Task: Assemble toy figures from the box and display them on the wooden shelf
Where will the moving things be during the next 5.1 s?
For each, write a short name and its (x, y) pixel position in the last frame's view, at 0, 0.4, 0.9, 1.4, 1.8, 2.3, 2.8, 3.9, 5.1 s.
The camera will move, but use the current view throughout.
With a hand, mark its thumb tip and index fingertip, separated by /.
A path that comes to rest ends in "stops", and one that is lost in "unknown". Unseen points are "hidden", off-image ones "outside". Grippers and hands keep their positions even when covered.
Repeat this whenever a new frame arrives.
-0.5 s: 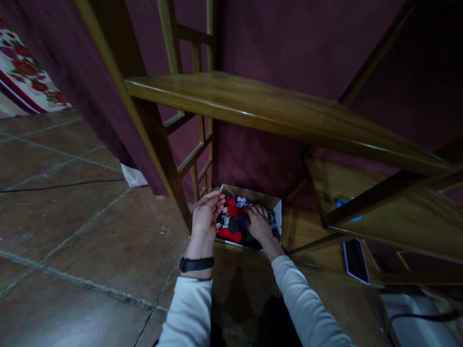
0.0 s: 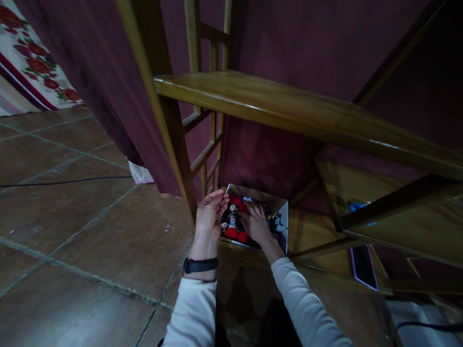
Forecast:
small blue and white toy figure: hidden hidden hidden (283, 224) (292, 222) (295, 222) (283, 219) (278, 217) (277, 222)
left hand: (223, 197)/(222, 192) (223, 197)/(223, 192) (230, 198)/(228, 193) (268, 221)/(271, 218) (271, 225)/(270, 216) (275, 221)/(273, 220) (279, 221)/(273, 219) (275, 219)/(269, 219) (273, 220)/(267, 221)
right hand: (243, 220)/(239, 217) (232, 225)/(232, 219) (240, 216)/(238, 216) (290, 222)/(289, 219) (296, 223)/(293, 218) (298, 221)/(294, 215) (284, 220)/(282, 214) (279, 218)/(277, 212) (278, 224)/(273, 218)

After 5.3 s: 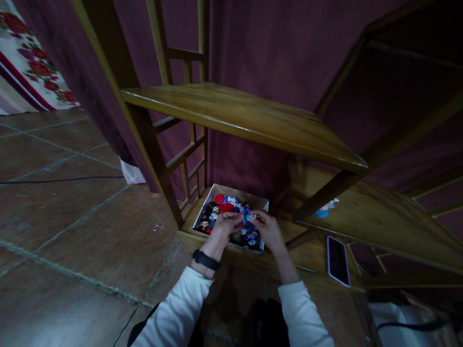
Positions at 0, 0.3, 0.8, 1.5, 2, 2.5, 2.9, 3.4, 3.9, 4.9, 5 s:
left hand: (247, 216)/(243, 217) (249, 215)/(246, 217) (247, 216)/(246, 216) (247, 215)/(244, 216) (243, 216)/(241, 217) (242, 216)/(240, 211) (244, 212)/(244, 211) (245, 212)/(243, 211) (250, 213)/(246, 205) (243, 210)/(242, 209) (242, 211)/(240, 209)

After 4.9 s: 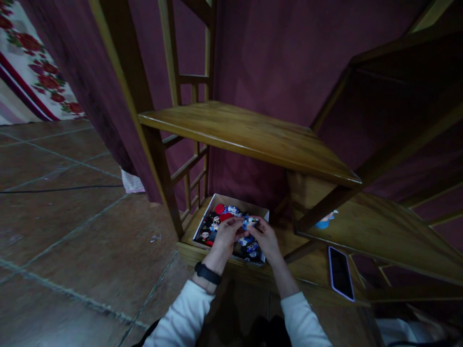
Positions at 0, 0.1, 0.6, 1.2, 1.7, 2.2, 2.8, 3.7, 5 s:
left hand: (245, 221)/(243, 220) (243, 221)/(241, 220) (246, 224)/(245, 220) (249, 224)/(247, 222) (249, 224)/(246, 214) (253, 224)/(251, 217) (253, 226)/(252, 220) (248, 223)/(246, 221) (254, 228)/(251, 221)
right hand: (248, 228)/(248, 219) (249, 226)/(248, 219) (255, 224)/(253, 219) (258, 224)/(255, 220) (251, 229)/(255, 212) (256, 225)/(257, 214) (255, 224)/(257, 215) (256, 228)/(255, 220) unknown

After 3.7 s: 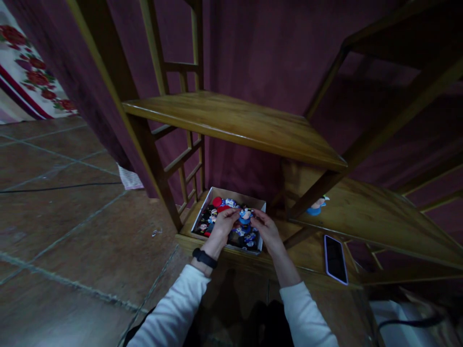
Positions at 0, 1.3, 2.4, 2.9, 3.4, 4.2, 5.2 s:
small blue and white toy figure: (246, 214) hidden (254, 213) (251, 212) (245, 213) (240, 256) (240, 273)
round blue figure base: (245, 220) hidden hidden (250, 217) (244, 219) (239, 264) (239, 283)
left hand: (243, 213)/(242, 212) (250, 218)/(247, 212) (251, 224)/(252, 211) (250, 218)/(248, 211) (242, 214)/(239, 213) (233, 250)/(232, 253) (231, 274)/(231, 275)

